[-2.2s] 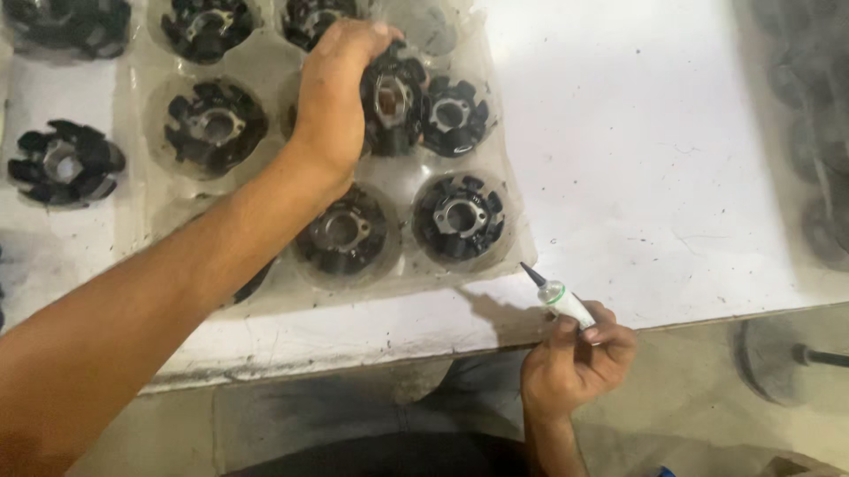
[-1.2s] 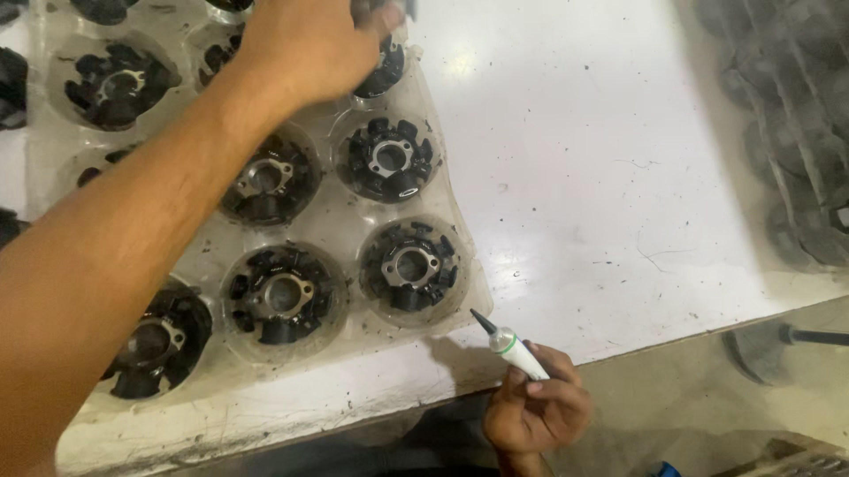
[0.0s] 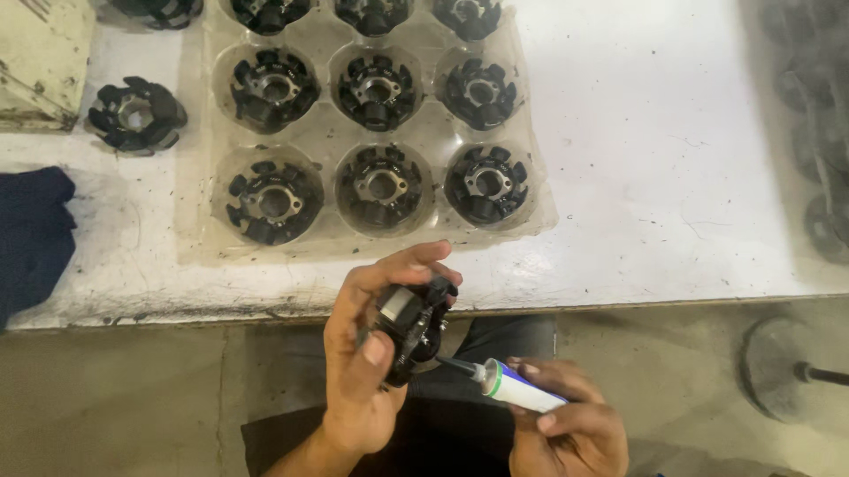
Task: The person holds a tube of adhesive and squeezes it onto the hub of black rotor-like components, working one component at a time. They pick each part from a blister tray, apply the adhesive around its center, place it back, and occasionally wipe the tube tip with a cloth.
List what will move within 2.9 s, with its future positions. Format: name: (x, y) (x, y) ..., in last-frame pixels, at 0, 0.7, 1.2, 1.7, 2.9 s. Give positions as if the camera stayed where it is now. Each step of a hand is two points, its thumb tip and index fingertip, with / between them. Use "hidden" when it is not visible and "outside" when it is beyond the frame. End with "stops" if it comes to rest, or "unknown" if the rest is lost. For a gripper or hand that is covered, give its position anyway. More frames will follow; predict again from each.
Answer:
white adhesive tube with black nozzle: (515, 388) (511, 408) (514, 410) (529, 420) (531, 405)
left hand: (380, 328)/(419, 273) (407, 346)/(439, 310) (406, 344)/(435, 304) (383, 328)/(403, 277) (380, 308)/(426, 286)
right hand: (510, 393)/(548, 412) (517, 404)/(534, 441) (523, 404)/(539, 445) (529, 408)/(555, 448) (529, 394)/(553, 438)

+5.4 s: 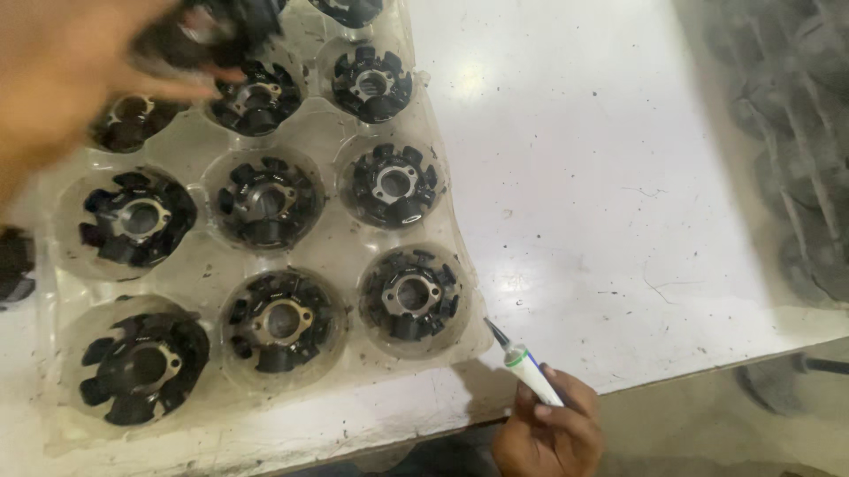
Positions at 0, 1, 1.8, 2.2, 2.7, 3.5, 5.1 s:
white adhesive tube with black nozzle: (531, 375) outside outside outside outside outside (549, 431)
black rotor-like component with metal hub: (212, 29) (357, 442) (398, 429) (390, 417) (405, 416) (398, 411) hidden
left hand: outside outside outside outside/(314, 467) outside/(331, 427) (274, 458)/(334, 416) unknown
right hand: (529, 387)/(550, 411) outside outside outside outside outside (559, 415)/(556, 417)

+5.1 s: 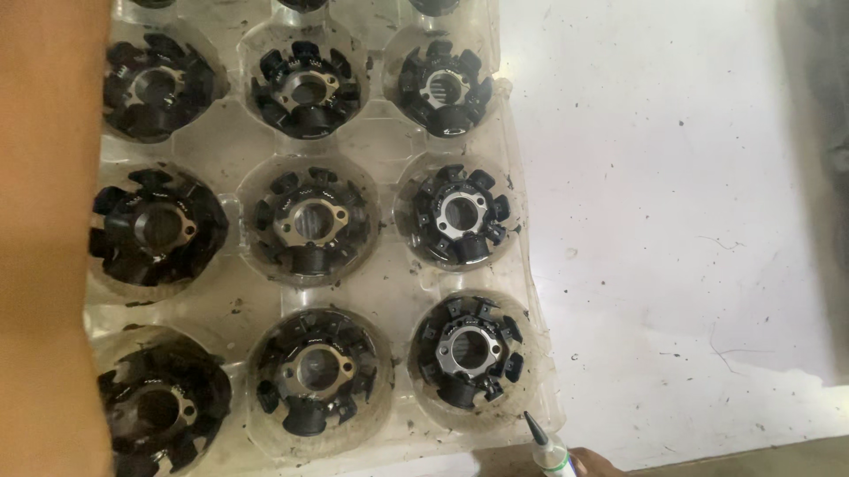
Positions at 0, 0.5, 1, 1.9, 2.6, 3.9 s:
white adhesive tube with black nozzle: (554, 460) (558, 441) (553, 427) outside outside outside
right hand: (568, 445)/(563, 446) (563, 451)/(559, 438) (545, 432)/(567, 463) outside outside outside

